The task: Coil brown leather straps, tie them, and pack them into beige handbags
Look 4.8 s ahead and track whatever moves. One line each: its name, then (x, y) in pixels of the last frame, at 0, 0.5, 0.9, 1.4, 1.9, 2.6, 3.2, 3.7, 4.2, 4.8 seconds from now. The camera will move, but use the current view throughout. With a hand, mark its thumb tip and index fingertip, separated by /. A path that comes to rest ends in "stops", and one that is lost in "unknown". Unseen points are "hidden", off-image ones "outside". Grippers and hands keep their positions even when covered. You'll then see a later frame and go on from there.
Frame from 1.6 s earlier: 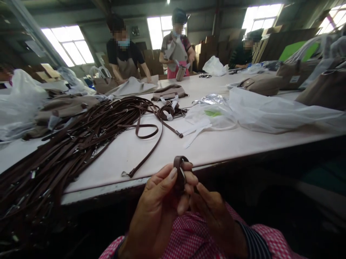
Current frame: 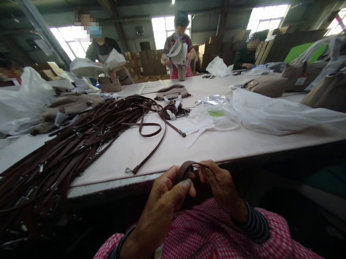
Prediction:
brown leather strap: (187, 170) (169, 156) (180, 167) (191, 184) (173, 157) (181, 166) (187, 152) (182, 154) (173, 155) (174, 154)
left hand: (193, 180)/(196, 179) (168, 154)/(173, 150) (182, 176)/(186, 173) (188, 191)/(187, 205) (166, 152)/(179, 151) (185, 177)/(183, 179) (183, 155)/(186, 161) (178, 158)/(185, 165) (170, 164)/(176, 162) (171, 160)/(173, 161)
right hand: (203, 169)/(196, 173) (180, 194)/(175, 207) (195, 196)/(199, 206) (207, 163)/(207, 169) (188, 187)/(184, 196) (204, 175)/(205, 174) (193, 147)/(187, 144) (188, 152)/(186, 157) (181, 153)/(179, 161) (184, 155)/(182, 153)

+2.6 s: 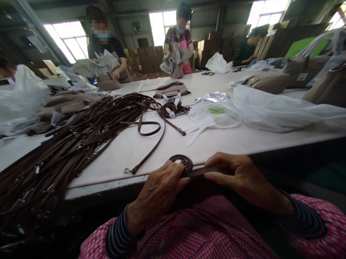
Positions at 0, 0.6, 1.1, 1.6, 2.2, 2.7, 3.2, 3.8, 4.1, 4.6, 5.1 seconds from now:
brown leather strap: (182, 165) (187, 151) (182, 153) (173, 154) (174, 153) (172, 148) (172, 148) (175, 153) (175, 155) (172, 150) (173, 149)
left hand: (186, 177)/(183, 179) (184, 154)/(186, 160) (178, 158)/(186, 164) (170, 163)/(176, 161) (171, 159)/(173, 160) (172, 155)/(173, 156) (173, 155)/(175, 150) (171, 159)/(172, 163) (170, 160)/(173, 166) (177, 161)/(179, 156) (175, 159)/(174, 155)
right hand: (205, 174)/(206, 174) (193, 145)/(187, 143) (188, 151)/(186, 155) (181, 152)/(179, 160) (184, 154)/(182, 152) (177, 155)/(177, 154) (178, 152)/(174, 153) (188, 156)/(187, 159) (186, 153)/(175, 156) (176, 160)/(171, 157) (176, 157)/(169, 154)

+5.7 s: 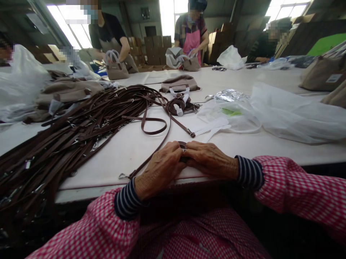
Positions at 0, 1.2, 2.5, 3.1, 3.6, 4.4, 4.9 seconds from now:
brown leather strap: (183, 151) (179, 152) (179, 149) (171, 145) (178, 147) (180, 147) (182, 151)
white serrated tie strip: hidden hidden hidden (216, 125) (241, 173) (207, 173) (194, 152)
left hand: (182, 163)/(183, 159) (180, 165)/(179, 160) (182, 160)/(181, 161) (171, 138)/(173, 143) (171, 139)/(176, 137) (187, 155)/(183, 155) (189, 163)/(191, 163)
right hand: (185, 161)/(179, 157) (188, 161)/(181, 156) (195, 147)/(190, 144) (215, 124)/(216, 126) (208, 162)/(207, 165) (200, 168)/(191, 166) (189, 154)/(190, 161)

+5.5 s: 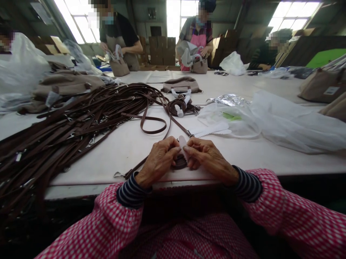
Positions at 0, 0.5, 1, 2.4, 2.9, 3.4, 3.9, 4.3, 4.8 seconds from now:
brown leather strap: (180, 160) (176, 159) (176, 159) (178, 159) (178, 159) (175, 157) (175, 155) (176, 147) (176, 144)
white serrated tie strip: (183, 145) (178, 149) (180, 150) (182, 151) (182, 154) (178, 149) (180, 149) (184, 155) (186, 145)
left hand: (181, 149)/(180, 153) (177, 144)/(176, 145) (175, 141)/(174, 144) (180, 144)/(178, 147) (179, 142)/(178, 148) (174, 137)/(175, 141) (180, 147)/(174, 146) (178, 161)/(179, 161) (183, 157)/(186, 160)
right hand: (182, 147)/(188, 154) (181, 152)/(183, 153) (177, 149)/(185, 155) (179, 146)/(179, 145) (178, 149)/(181, 152) (184, 159)/(186, 164) (179, 157)/(182, 148) (181, 153)/(183, 160) (180, 145)/(186, 153)

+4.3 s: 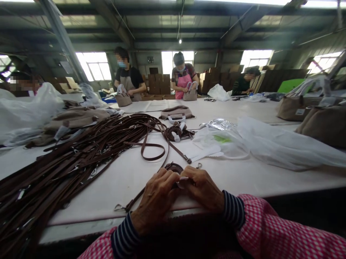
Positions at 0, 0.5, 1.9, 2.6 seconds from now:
brown leather strap: (174, 173) (175, 169) (177, 131) hidden
white serrated tie strip: (182, 181) (183, 170) (181, 132) hidden
left hand: (177, 187)/(178, 187) (182, 183)/(185, 186) (145, 158)/(148, 159) (153, 161)/(148, 161)
right hand: (180, 179)/(182, 186) (178, 170)/(184, 178) (182, 138)/(181, 138) (148, 128)/(152, 129)

